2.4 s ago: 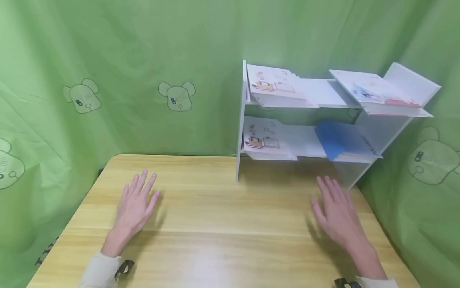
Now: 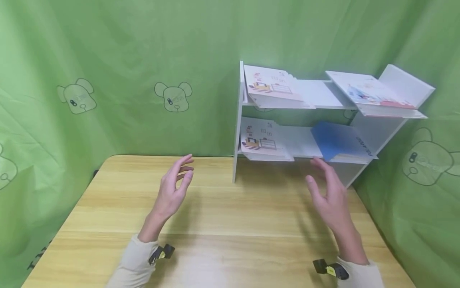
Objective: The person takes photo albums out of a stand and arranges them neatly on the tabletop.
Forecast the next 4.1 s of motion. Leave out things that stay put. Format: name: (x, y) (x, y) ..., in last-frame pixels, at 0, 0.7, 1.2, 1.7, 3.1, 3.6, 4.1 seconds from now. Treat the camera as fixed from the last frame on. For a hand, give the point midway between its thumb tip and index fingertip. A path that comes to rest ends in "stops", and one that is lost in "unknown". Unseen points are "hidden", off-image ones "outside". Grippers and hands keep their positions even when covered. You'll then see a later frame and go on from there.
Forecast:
left hand: (204, 163) (214, 158) (224, 154) (231, 148) (248, 127) (251, 122) (257, 116)
right hand: (320, 167) (323, 162) (324, 155) (323, 149) (324, 132) (322, 126) (324, 118)

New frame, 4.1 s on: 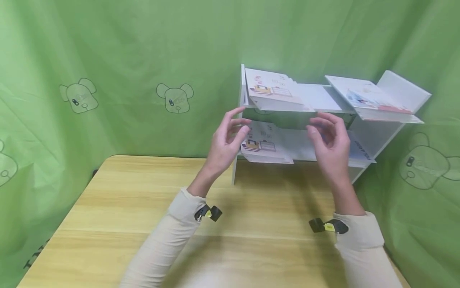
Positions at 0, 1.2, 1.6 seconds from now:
left hand: (257, 117) (262, 101) (266, 99)
right hand: (323, 121) (325, 108) (324, 106)

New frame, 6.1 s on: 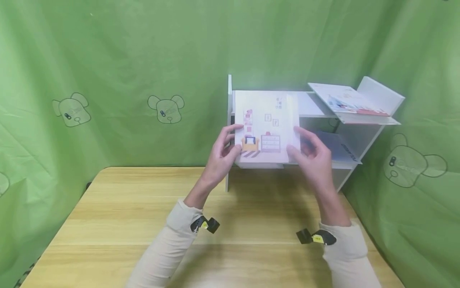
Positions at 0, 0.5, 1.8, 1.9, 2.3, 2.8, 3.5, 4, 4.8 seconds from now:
stack of white illustrated photo albums: (267, 126) (266, 134) (264, 154) (264, 155) (261, 160) (256, 164) (246, 170) (237, 174) (224, 177)
left hand: (252, 136) (251, 144) (249, 166) (249, 167) (246, 171) (242, 175) (231, 181) (224, 184) (211, 187)
right hand: (301, 138) (301, 145) (298, 163) (298, 165) (295, 168) (290, 172) (279, 178) (271, 181) (257, 183)

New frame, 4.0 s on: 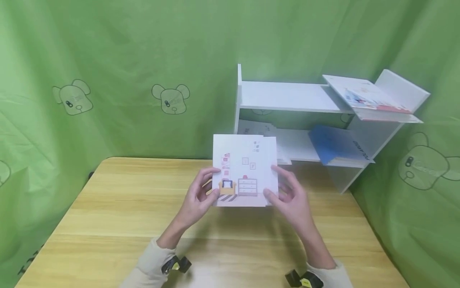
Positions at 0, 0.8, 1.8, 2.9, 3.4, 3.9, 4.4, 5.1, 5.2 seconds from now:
stack of white illustrated photo albums: (244, 170) (231, 173) (215, 173) (196, 170) (187, 167) (179, 166) (172, 166) (160, 166) (158, 166)
left hand: (231, 180) (217, 183) (201, 183) (183, 179) (174, 175) (167, 173) (162, 174) (150, 172) (149, 172)
right hand: (279, 179) (265, 180) (247, 180) (230, 176) (220, 173) (212, 172) (206, 172) (193, 173) (191, 173)

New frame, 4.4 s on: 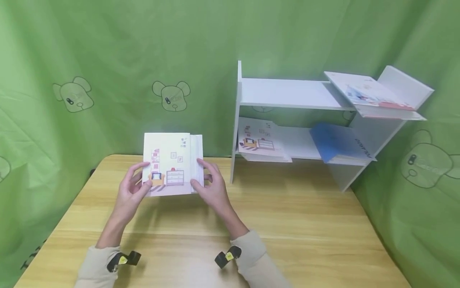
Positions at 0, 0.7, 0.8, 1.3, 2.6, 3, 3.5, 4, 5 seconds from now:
stack of white illustrated photo albums: (172, 164) (160, 164) (159, 164) (157, 163) (155, 164) (154, 164) (155, 167) (156, 169) (158, 175)
left hand: (162, 172) (150, 169) (149, 169) (148, 169) (146, 170) (146, 172) (149, 173) (149, 174) (151, 178)
right hand: (207, 170) (194, 171) (192, 171) (190, 170) (188, 172) (187, 173) (188, 176) (187, 178) (187, 183)

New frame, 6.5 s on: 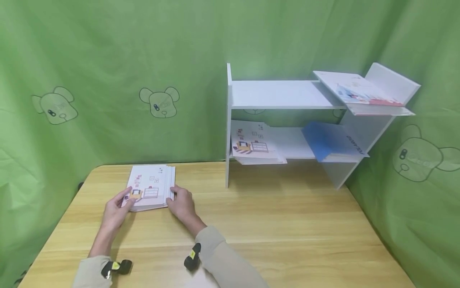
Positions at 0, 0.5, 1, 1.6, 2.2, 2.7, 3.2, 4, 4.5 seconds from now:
left hand: (145, 192) (146, 192) (145, 192) (144, 193) (145, 190) (147, 184) (147, 181) (150, 180) (153, 180)
right hand: (182, 192) (182, 192) (182, 193) (183, 194) (186, 191) (190, 188) (195, 185) (205, 179) (209, 176)

